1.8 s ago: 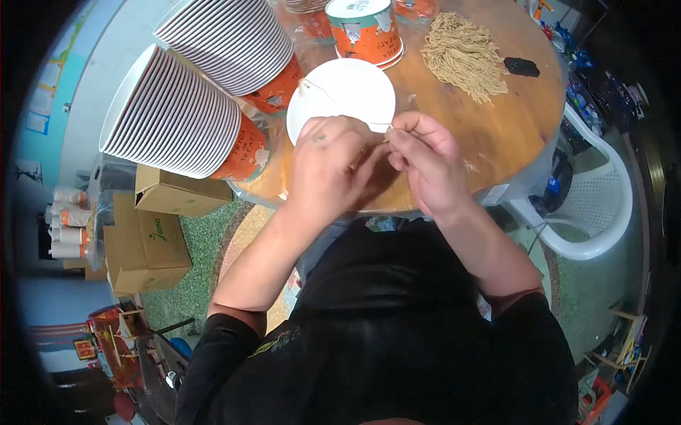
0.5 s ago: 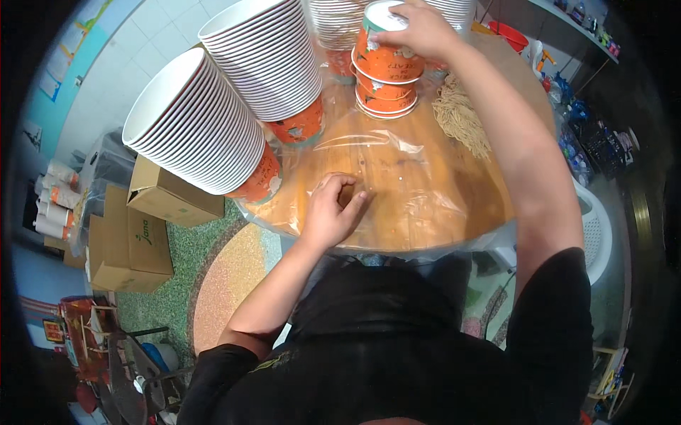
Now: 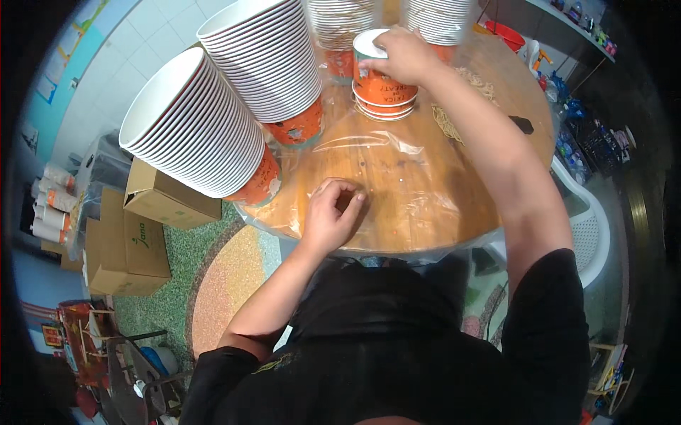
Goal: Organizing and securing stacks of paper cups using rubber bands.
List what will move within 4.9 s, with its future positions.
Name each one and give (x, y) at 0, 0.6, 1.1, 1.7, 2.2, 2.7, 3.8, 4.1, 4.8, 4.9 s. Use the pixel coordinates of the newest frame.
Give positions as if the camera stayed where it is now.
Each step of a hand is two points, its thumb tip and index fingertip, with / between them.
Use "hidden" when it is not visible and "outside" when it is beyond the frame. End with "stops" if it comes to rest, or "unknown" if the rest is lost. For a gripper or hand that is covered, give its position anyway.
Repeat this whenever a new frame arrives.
orange paper cup with string handle: (383, 72) (393, 110) stops
orange paper cup with white interior: (248, 18) (246, 19) (239, 0) (394, 2) (372, 171) (374, 171) (361, 157) stops
tan piece of string: hidden hidden hidden hidden hidden hidden (459, 149) (432, 176) (423, 186) (420, 189)
left hand: (363, 196)/(354, 190) (363, 196)/(354, 193) (363, 196)/(355, 192) (359, 197)/(351, 189) (390, 228)/(310, 150) (377, 224)/(299, 144) (358, 222)/(362, 212) (383, 244)/(391, 231) (369, 227)/(371, 218) (367, 221)/(370, 215)
right hand: (365, 63)/(381, 42) (259, 11)/(266, 14) outside outside (408, 205)/(404, 197) (380, 228)/(412, 160) (466, 156)/(467, 159) (421, 214)/(420, 218) (390, 234)/(398, 212) (389, 229)/(391, 214)

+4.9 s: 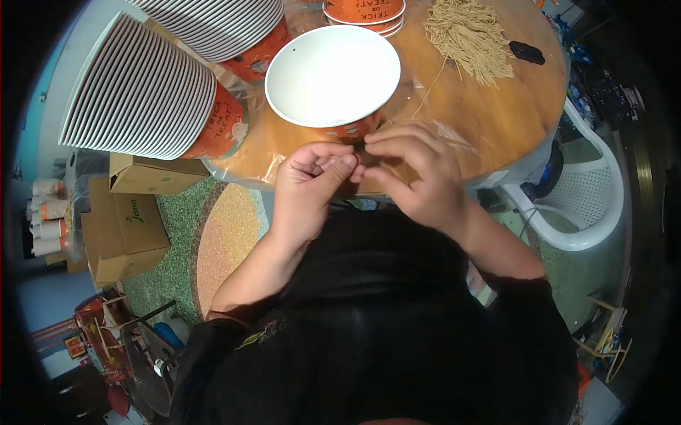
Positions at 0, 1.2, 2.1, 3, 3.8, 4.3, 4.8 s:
tan piece of string: (413, 116) (415, 116) (406, 124) (408, 124) (419, 129) (422, 107) (416, 107)
left hand: (348, 159)/(351, 151) (364, 178)/(360, 164) (369, 180)/(366, 165) (355, 169)/(355, 169) (362, 171)/(364, 166) (356, 87)/(359, 69) (356, 103)/(365, 95)
right hand: (377, 168)/(376, 148) (390, 154)/(391, 144) (380, 161)/(396, 159) (365, 184)/(369, 163) (375, 172)/(379, 169) (393, 126)/(394, 121) (381, 121)/(386, 119)

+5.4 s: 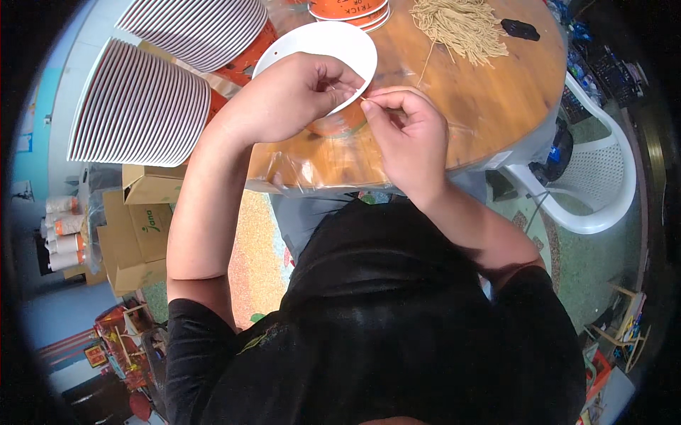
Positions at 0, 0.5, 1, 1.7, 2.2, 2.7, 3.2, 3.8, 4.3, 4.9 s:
orange paper cup with white interior: (321, 72) (327, 70) (319, 68) (326, 65) (326, 65) (328, 65) (337, 65) (344, 66) stops
tan piece of string: (402, 91) (393, 94) (391, 94) (391, 93) (381, 92) (373, 108) (378, 79) (386, 55) (377, 78) (380, 81)
left hand: (348, 92)/(354, 88) (344, 75)/(346, 75) (356, 83)/(356, 71) (350, 91)/(355, 71) (365, 96)/(365, 85) (355, 87)/(356, 81) (367, 91)/(370, 70) (373, 83)/(367, 83) (368, 83)/(368, 82) (373, 82)/(368, 72)
right hand: (366, 104)/(371, 101) (358, 108)/(361, 107) (356, 107)/(361, 98) (358, 104)/(361, 98) (363, 106)/(363, 97) (387, 120)/(391, 118) (386, 59)/(395, 51) (387, 69)/(389, 53) (382, 98)/(390, 81) (381, 85)/(380, 92)

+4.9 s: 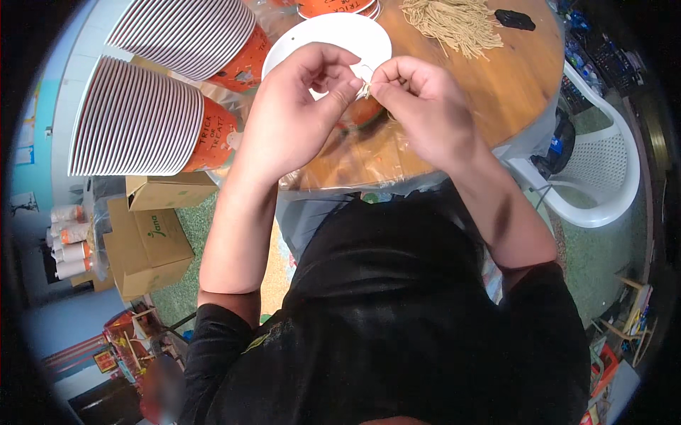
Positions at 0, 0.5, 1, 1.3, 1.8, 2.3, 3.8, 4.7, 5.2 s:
tan piece of string: (368, 81) (377, 85) (378, 65) (373, 64) (375, 66) (375, 68) (362, 82) (366, 74) (360, 69)
left hand: (361, 82)/(356, 72) (357, 92)/(358, 81) (351, 109)/(354, 104) (356, 112)/(358, 102) (373, 72)/(362, 58) (364, 71)/(362, 60) (358, 81)/(363, 62) (362, 79)/(372, 57) (357, 72)/(356, 69)
right hand: (370, 86)/(370, 92) (376, 77)/(370, 67) (383, 50)/(381, 48) (377, 43)/(373, 41) (384, 62)/(377, 41) (370, 101)/(372, 93) (371, 87)/(374, 94) (374, 70)/(384, 74) (375, 65)/(380, 68)

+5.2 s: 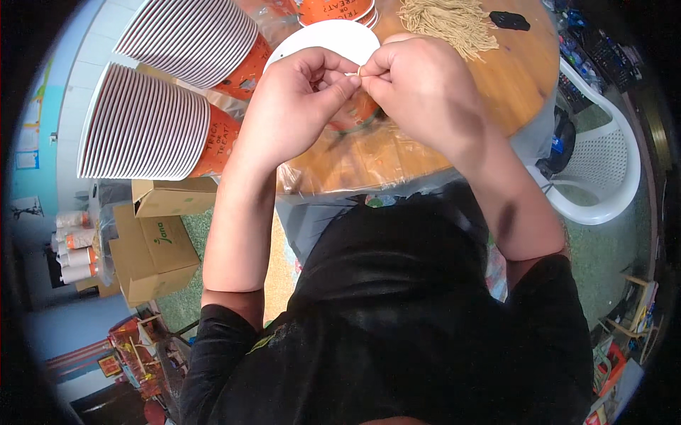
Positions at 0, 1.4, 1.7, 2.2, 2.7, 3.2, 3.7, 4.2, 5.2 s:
orange paper cup with white interior: (326, 69) (331, 67) (331, 67) (331, 69) (329, 67) (334, 66) (335, 60) (330, 70) (306, 94)
tan piece of string: (358, 75) (366, 81) (362, 76) (376, 79) (394, 79) (408, 128) (402, 142) (389, 114) (404, 56)
left hand: (355, 78)/(354, 76) (353, 72)/(357, 71) (355, 69)/(360, 68) (363, 71)/(374, 58) (361, 62)/(357, 76) (360, 71)/(350, 71) (380, 101)/(377, 92) (321, 114)/(318, 111) (287, 149)/(297, 135)
right hand: (372, 72)/(377, 74) (372, 86)/(364, 83) (369, 85)/(369, 78) (378, 77)/(388, 72) (404, 91)/(407, 83) (428, 154)/(441, 159) (414, 160)/(421, 150) (443, 121)/(435, 104) (443, 60)/(431, 59)

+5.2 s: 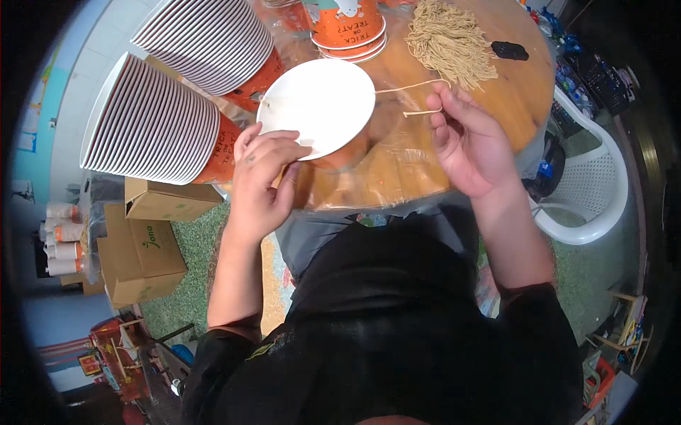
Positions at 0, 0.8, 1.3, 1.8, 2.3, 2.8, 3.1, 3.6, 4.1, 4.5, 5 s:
tan piece of string: (415, 85) (393, 112) (379, 127) (385, 102) (380, 102) (381, 100) (381, 96) (380, 78) (363, 100) (363, 102) (370, 108)
left hand: (295, 164)/(307, 151) (367, 172)/(370, 155) (357, 180)/(361, 163) (341, 105)/(340, 98) (353, 115)/(356, 117) (352, 116)/(356, 115) (352, 116)/(354, 119) (349, 112)/(344, 108) (353, 93)/(347, 102) (360, 101)/(354, 99) (365, 119)/(367, 107)
right hand: (450, 91)/(440, 89) (413, 138)/(398, 133) (367, 189)/(363, 156) (379, 136)/(383, 135) (374, 127)/(374, 129) (367, 125)/(370, 125) (365, 124)/(366, 122) (395, 82)/(401, 77) (371, 99)/(369, 100) (362, 103)/(374, 99) (374, 108)/(390, 103)

